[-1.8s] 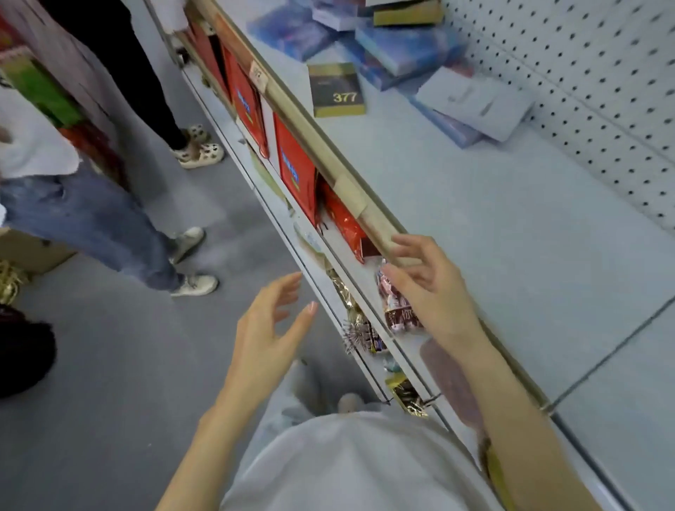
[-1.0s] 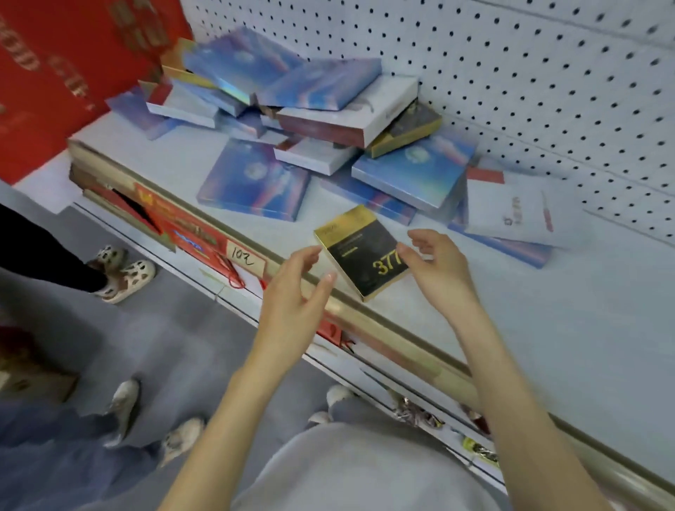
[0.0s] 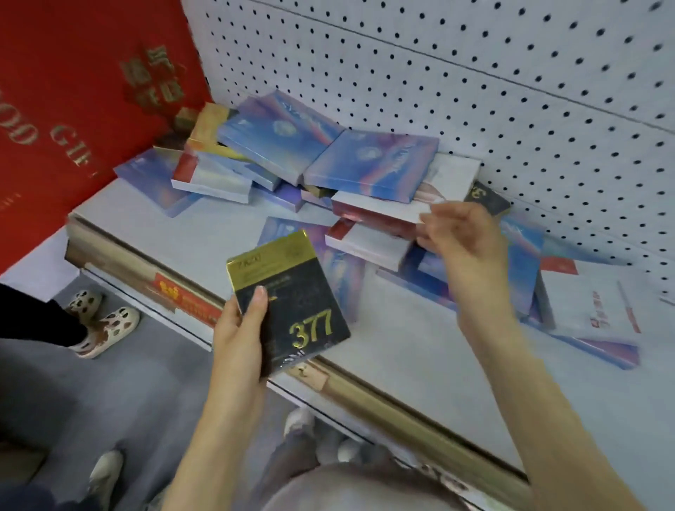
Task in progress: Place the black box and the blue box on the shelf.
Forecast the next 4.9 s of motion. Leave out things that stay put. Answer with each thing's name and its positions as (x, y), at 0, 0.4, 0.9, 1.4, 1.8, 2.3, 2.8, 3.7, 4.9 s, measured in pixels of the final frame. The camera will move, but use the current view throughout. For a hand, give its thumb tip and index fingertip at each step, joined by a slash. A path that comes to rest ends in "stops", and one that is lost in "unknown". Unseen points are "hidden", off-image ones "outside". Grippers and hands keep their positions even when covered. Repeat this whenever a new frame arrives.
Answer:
black and gold 377 box: (288, 301) (204, 204) (202, 198) (341, 297) outside hidden outside outside hidden
iridescent blue SYRINX box: (372, 164) (369, 163) (382, 163) (454, 376) outside outside outside outside hidden
left hand: (260, 290)/(269, 279) (217, 205)/(223, 204) (214, 208)/(225, 207) (362, 280)/(376, 289) outside outside outside outside unknown
right hand: (424, 217)/(430, 206) (411, 164)/(427, 160) (403, 176)/(411, 172) (558, 350)/(530, 341) outside outside outside outside unknown

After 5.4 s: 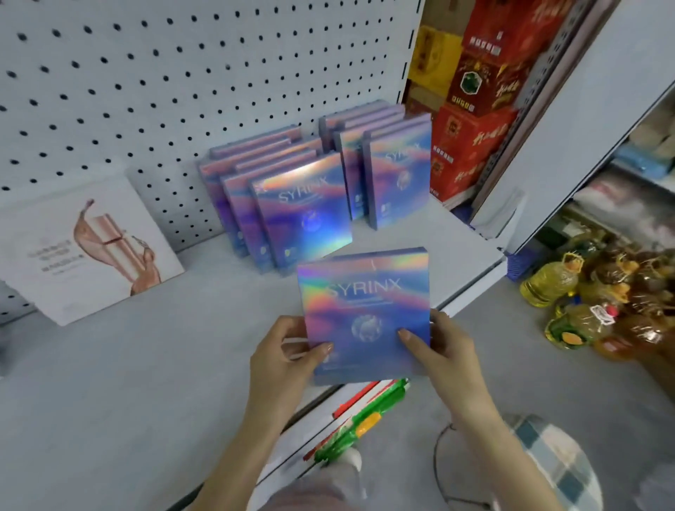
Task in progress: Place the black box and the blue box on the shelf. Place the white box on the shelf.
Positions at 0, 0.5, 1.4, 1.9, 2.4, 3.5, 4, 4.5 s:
iridescent blue SYRINX box: (366, 316) (412, 214) (405, 182) (382, 199) stops
left hand: (327, 351)/(314, 333) (384, 240)/(376, 232) (384, 215)/(368, 211) outside outside unknown
right hand: (400, 334)/(404, 320) (431, 225)/(431, 212) (429, 188)/(439, 175) (300, 481)/(276, 443) outside unknown

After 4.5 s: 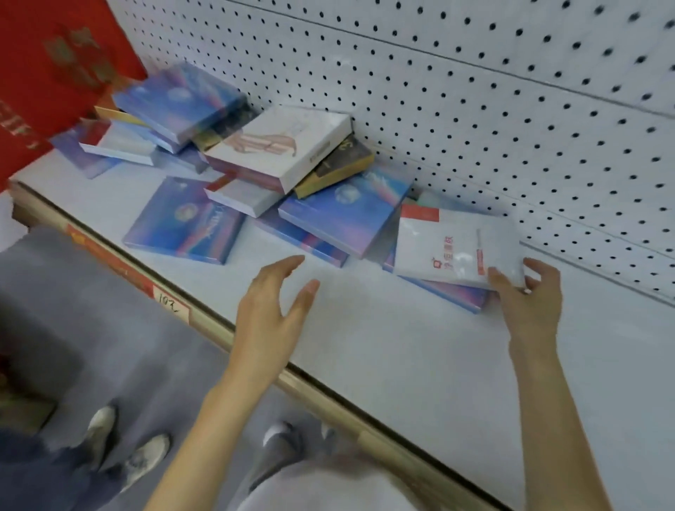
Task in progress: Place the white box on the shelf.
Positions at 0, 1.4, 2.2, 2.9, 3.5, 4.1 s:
white box with red corner patch: (460, 247) (136, 210) (184, 266) outside outside outside
white MARUBI box with rose-gold bottle picture: (280, 144) (280, 144) (300, 236) outside outside hidden
left hand: (313, 279)/(305, 253) (104, 195)/(97, 187) (126, 241)/(155, 239) outside outside outside
right hand: (493, 268)/(523, 258) (280, 183)/(283, 193) (355, 306)/(341, 282) outside outside unknown

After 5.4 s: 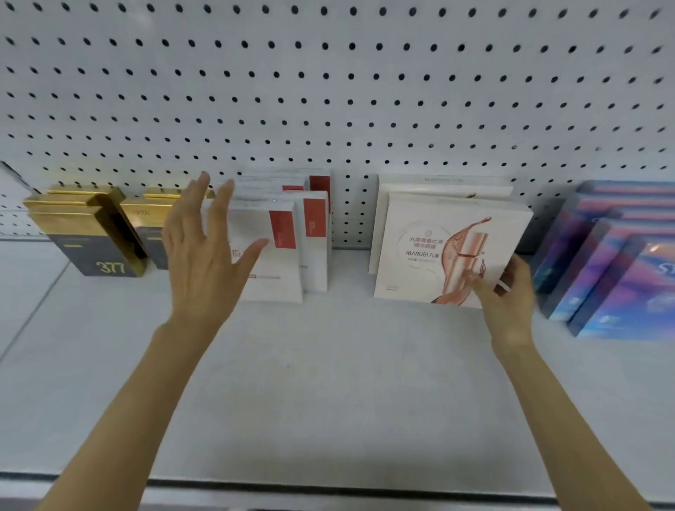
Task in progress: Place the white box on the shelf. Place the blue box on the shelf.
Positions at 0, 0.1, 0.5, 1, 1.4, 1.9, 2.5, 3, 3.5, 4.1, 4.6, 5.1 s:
white MARUBI box with rose-gold bottle picture: (448, 252) (446, 251) (444, 247) (432, 254) stops
left hand: (263, 229)/(219, 179) (273, 231)/(242, 178) (276, 245)/(253, 191) outside/(65, 465) outside outside outside outside outside outside outside outside
right hand: (468, 272)/(497, 250) (459, 270)/(494, 247) (458, 269)/(498, 251) (227, 448)/(265, 394) outside outside outside outside outside outside outside outside

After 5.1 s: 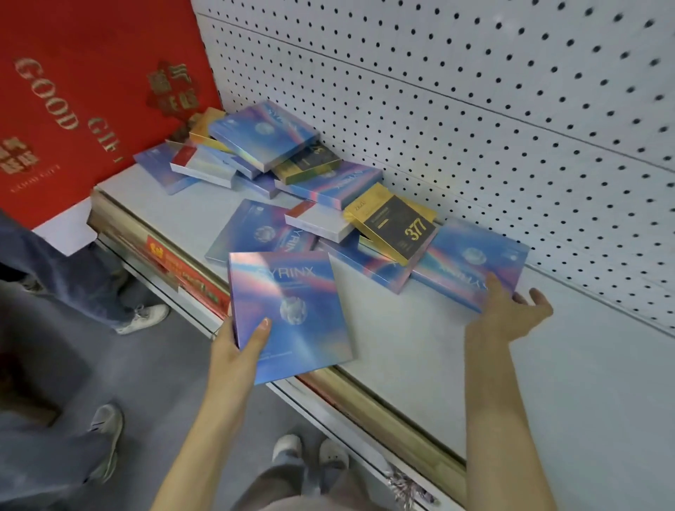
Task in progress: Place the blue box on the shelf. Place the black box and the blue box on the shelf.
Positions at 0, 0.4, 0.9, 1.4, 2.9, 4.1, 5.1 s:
iridescent blue SYRINX box: (290, 314) (290, 337) outside outside hidden hidden hidden
iridescent blue SYRINX box: (471, 263) (484, 318) outside outside hidden hidden hidden
left hand: (269, 321)/(265, 305) (267, 334)/(266, 319) outside outside unknown
right hand: (490, 265)/(528, 282) (514, 360)/(516, 357) outside outside unknown

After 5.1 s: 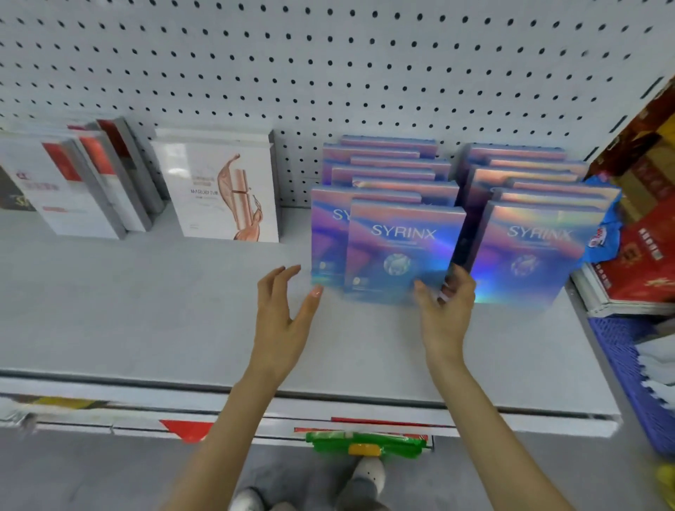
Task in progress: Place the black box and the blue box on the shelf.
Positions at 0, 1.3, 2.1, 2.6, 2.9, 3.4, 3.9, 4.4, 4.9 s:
left hand: (315, 290)/(302, 265) outside outside outside outside outside outside outside outside
right hand: (417, 282)/(448, 266) outside outside outside outside outside outside outside outside

